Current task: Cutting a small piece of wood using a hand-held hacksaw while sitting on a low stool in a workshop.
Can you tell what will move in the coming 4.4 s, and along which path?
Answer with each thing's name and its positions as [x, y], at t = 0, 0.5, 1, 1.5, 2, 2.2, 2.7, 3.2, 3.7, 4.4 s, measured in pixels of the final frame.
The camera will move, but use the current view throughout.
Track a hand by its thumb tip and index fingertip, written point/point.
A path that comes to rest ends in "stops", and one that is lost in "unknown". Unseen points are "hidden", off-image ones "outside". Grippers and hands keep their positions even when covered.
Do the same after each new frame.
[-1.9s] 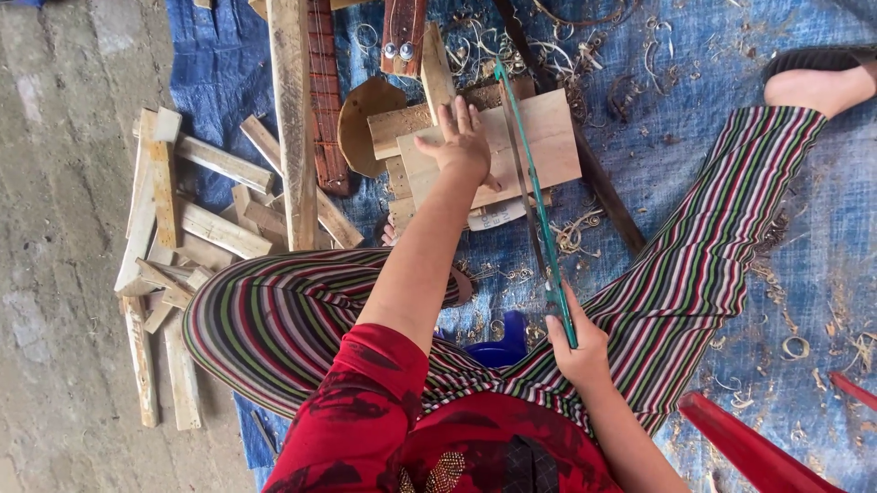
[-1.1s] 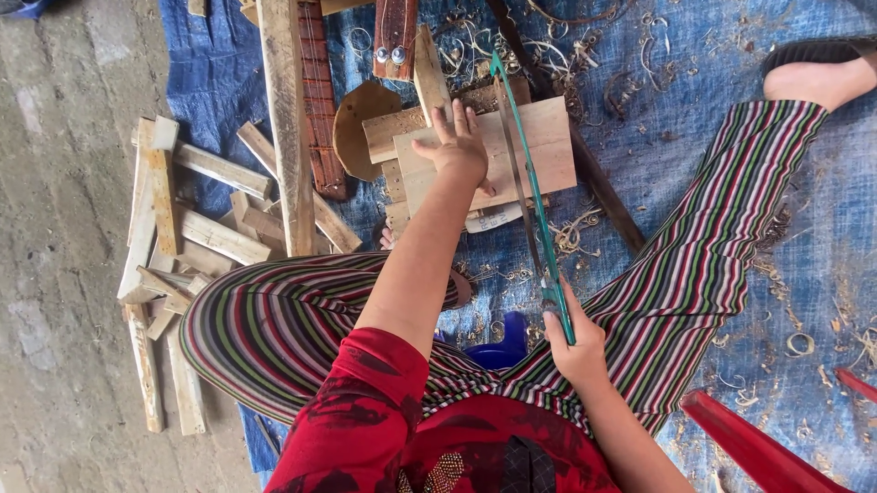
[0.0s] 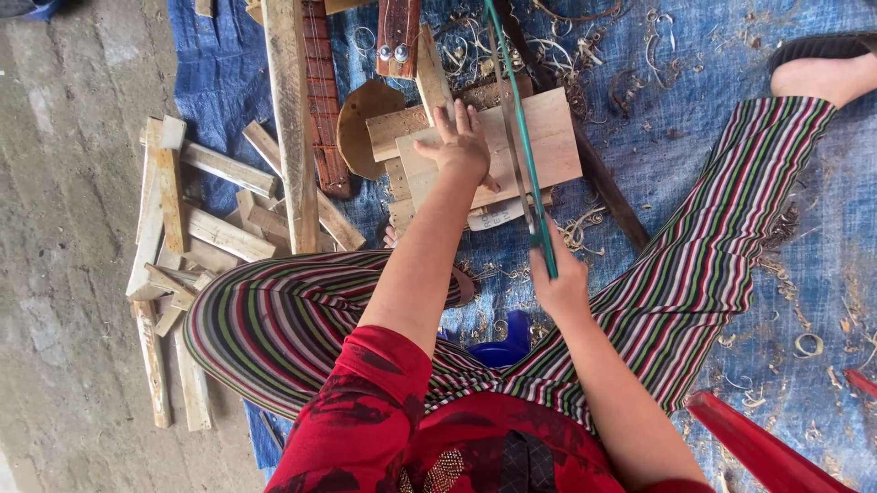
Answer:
teal hacksaw: [522, 134] [538, 200] [526, 134] [523, 137] [533, 201] [526, 169] [548, 151] [569, 189] [598, 175] [529, 193]
wide pale wooden board: [489, 156] [491, 155] [494, 154] [490, 154] [491, 156] [493, 152] [492, 154] [491, 159] [502, 137] [484, 165]
left hand: [491, 195]/[469, 113] [497, 189]/[470, 109] [495, 187]/[472, 109] [496, 190]/[471, 110] [498, 193]/[474, 110] [499, 190]/[472, 111] [500, 189]/[469, 112] [471, 213]/[476, 156] [452, 157]/[453, 161] [438, 129]/[438, 117]
right hand: [533, 251]/[542, 216] [552, 318]/[564, 283] [537, 257]/[546, 221] [538, 255]/[546, 222] [547, 319]/[557, 283] [542, 285]/[551, 250] [560, 272]/[572, 240] [575, 298]/[590, 271] [591, 326]/[609, 292] [554, 309]/[567, 275]

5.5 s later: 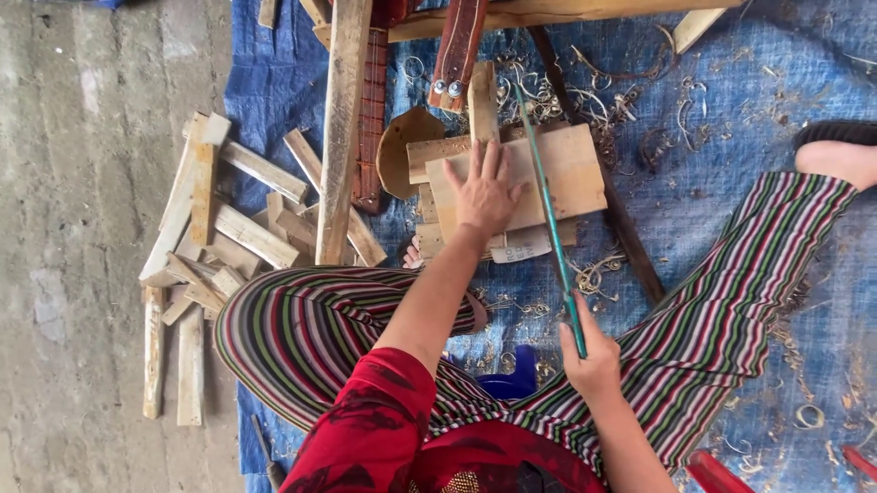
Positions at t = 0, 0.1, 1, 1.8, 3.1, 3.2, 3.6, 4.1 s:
teal hacksaw: [550, 219] [548, 216] [566, 210] [580, 224] [560, 207] [560, 206] [553, 226] [534, 229]
wide pale wooden board: [517, 182] [515, 180] [513, 180] [521, 191] [519, 182] [518, 182] [503, 201] [498, 202]
short pale wooden stick: [484, 120] [484, 120] [484, 120] [484, 120] [484, 120] [484, 120] [458, 128] [449, 135]
left hand: [523, 186]/[509, 150] [521, 185]/[507, 146] [517, 178]/[510, 144] [529, 189]/[518, 150] [527, 171]/[510, 133] [527, 172]/[510, 133] [500, 178]/[476, 157] [495, 179]/[481, 169]
right hand: [563, 327]/[573, 295] [562, 326]/[571, 294] [578, 325]/[592, 295] [585, 334]/[602, 297] [560, 320]/[574, 288] [560, 321]/[576, 288] [561, 341]/[572, 308] [547, 341]/[562, 301]

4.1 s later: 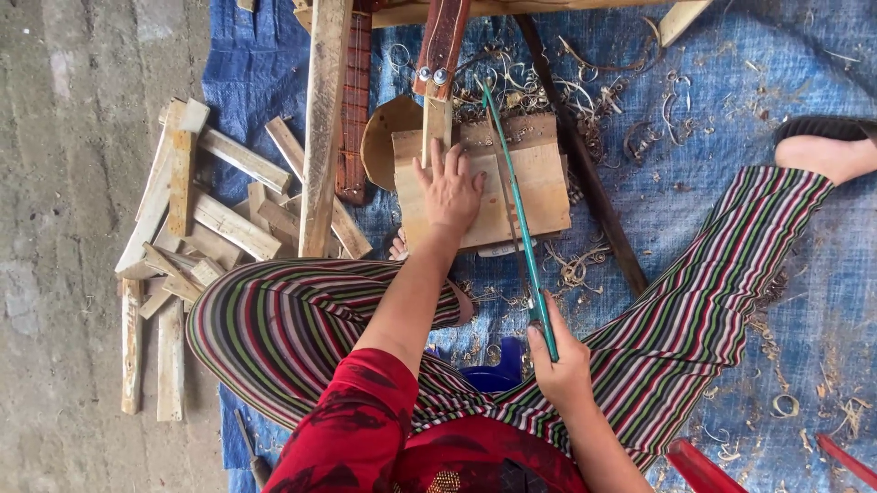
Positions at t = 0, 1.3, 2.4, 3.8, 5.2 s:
teal hacksaw: [519, 222] [507, 178] [518, 201] [497, 141] [530, 205]
long weathered wooden plank: [323, 120] [323, 120] [324, 118] [263, 169] [275, 177]
left hand: [481, 172]/[467, 161] [482, 175]/[467, 157] [326, 152]/[302, 160] [279, 249]/[269, 241] [473, 204]/[480, 174]
right hand: [531, 334]/[547, 293] [512, 286]/[522, 261] [527, 315]/[537, 285] [523, 320]/[534, 281] [532, 321]/[542, 294]

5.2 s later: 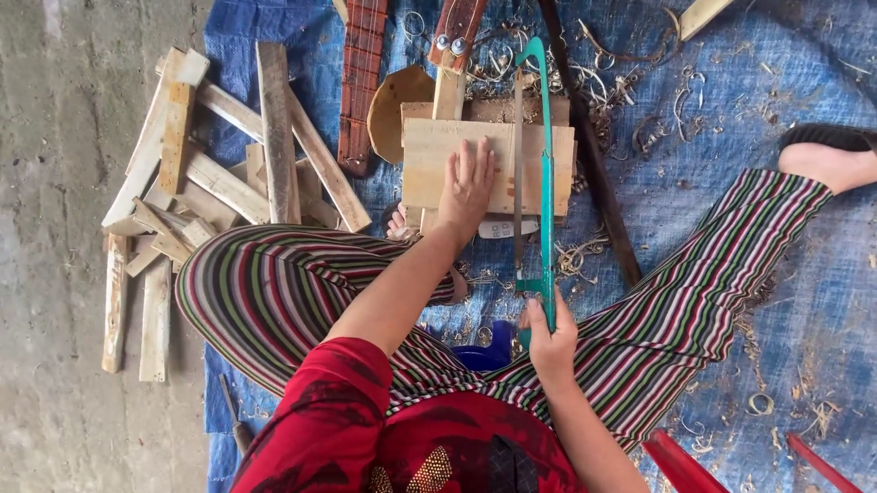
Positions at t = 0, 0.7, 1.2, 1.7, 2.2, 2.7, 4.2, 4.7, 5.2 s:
teal hacksaw: [543, 185] [530, 163] [536, 197] [543, 218] [537, 150] [530, 167] [536, 185] [543, 233] [539, 132]
right hand: [535, 303]/[547, 277] [520, 276]/[535, 245] [528, 309]/[539, 279] [538, 337]/[542, 307] [527, 263]/[537, 239] [514, 279]/[528, 251] [527, 296]/[538, 268] [537, 349]/[546, 317] [526, 244]/[541, 221]

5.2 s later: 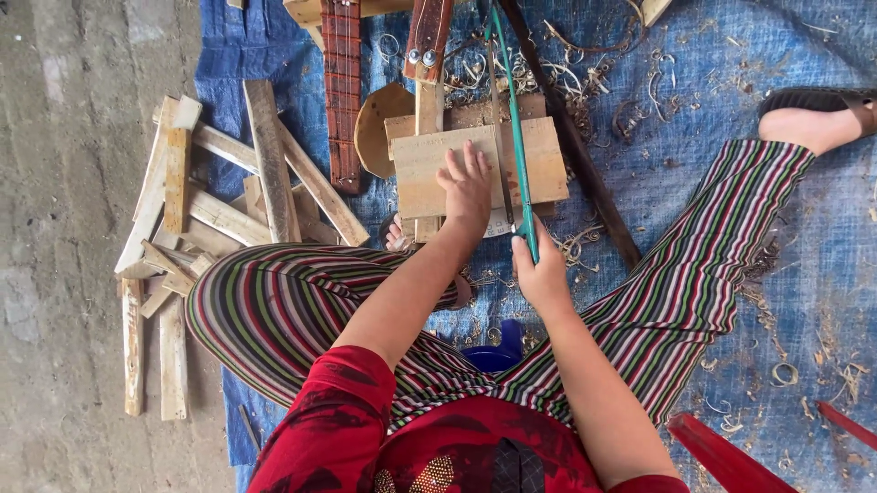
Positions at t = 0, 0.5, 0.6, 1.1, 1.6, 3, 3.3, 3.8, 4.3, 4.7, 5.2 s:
teal hacksaw: [514, 130] [533, 223] [524, 203] [524, 200] [510, 136] [522, 200] [506, 128] [530, 234] [509, 128] [531, 228] [519, 155]
right hand: [516, 238]/[528, 215] [541, 335]/[541, 303] [533, 310]/[539, 281] [529, 307]/[536, 281] [509, 239]/[524, 214] [530, 312]/[539, 280] [505, 236]/[519, 210] [542, 348]/[549, 312] [510, 239]/[525, 215] [539, 344]/[545, 306] [525, 263]/[532, 236]

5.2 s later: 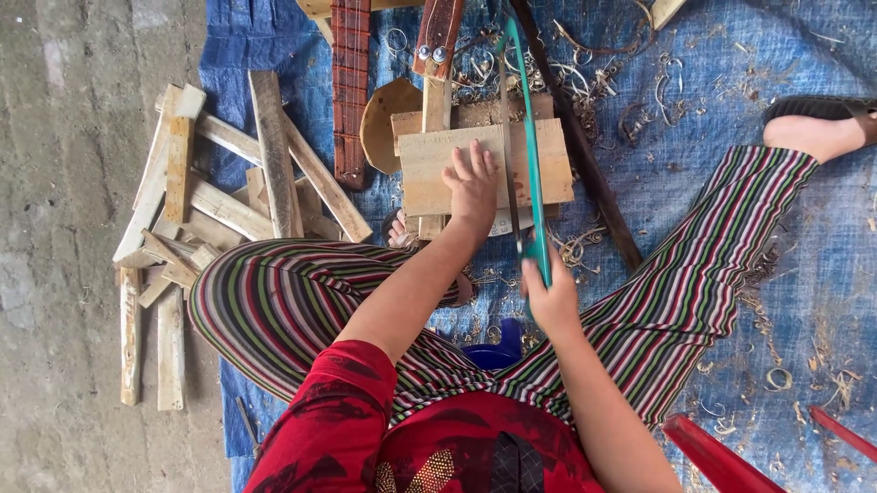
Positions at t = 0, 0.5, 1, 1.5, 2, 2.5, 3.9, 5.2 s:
teal hacksaw: [526, 153] [532, 174] [542, 228] [522, 119] [544, 237] [522, 127] [526, 205] [527, 129]
right hand: [529, 262]/[537, 235] [533, 278]/[541, 249] [549, 342]/[554, 305] [518, 224]/[532, 200] [551, 350]/[557, 313] [523, 236]/[536, 210] [527, 316]/[541, 280] [527, 237]/[541, 211]

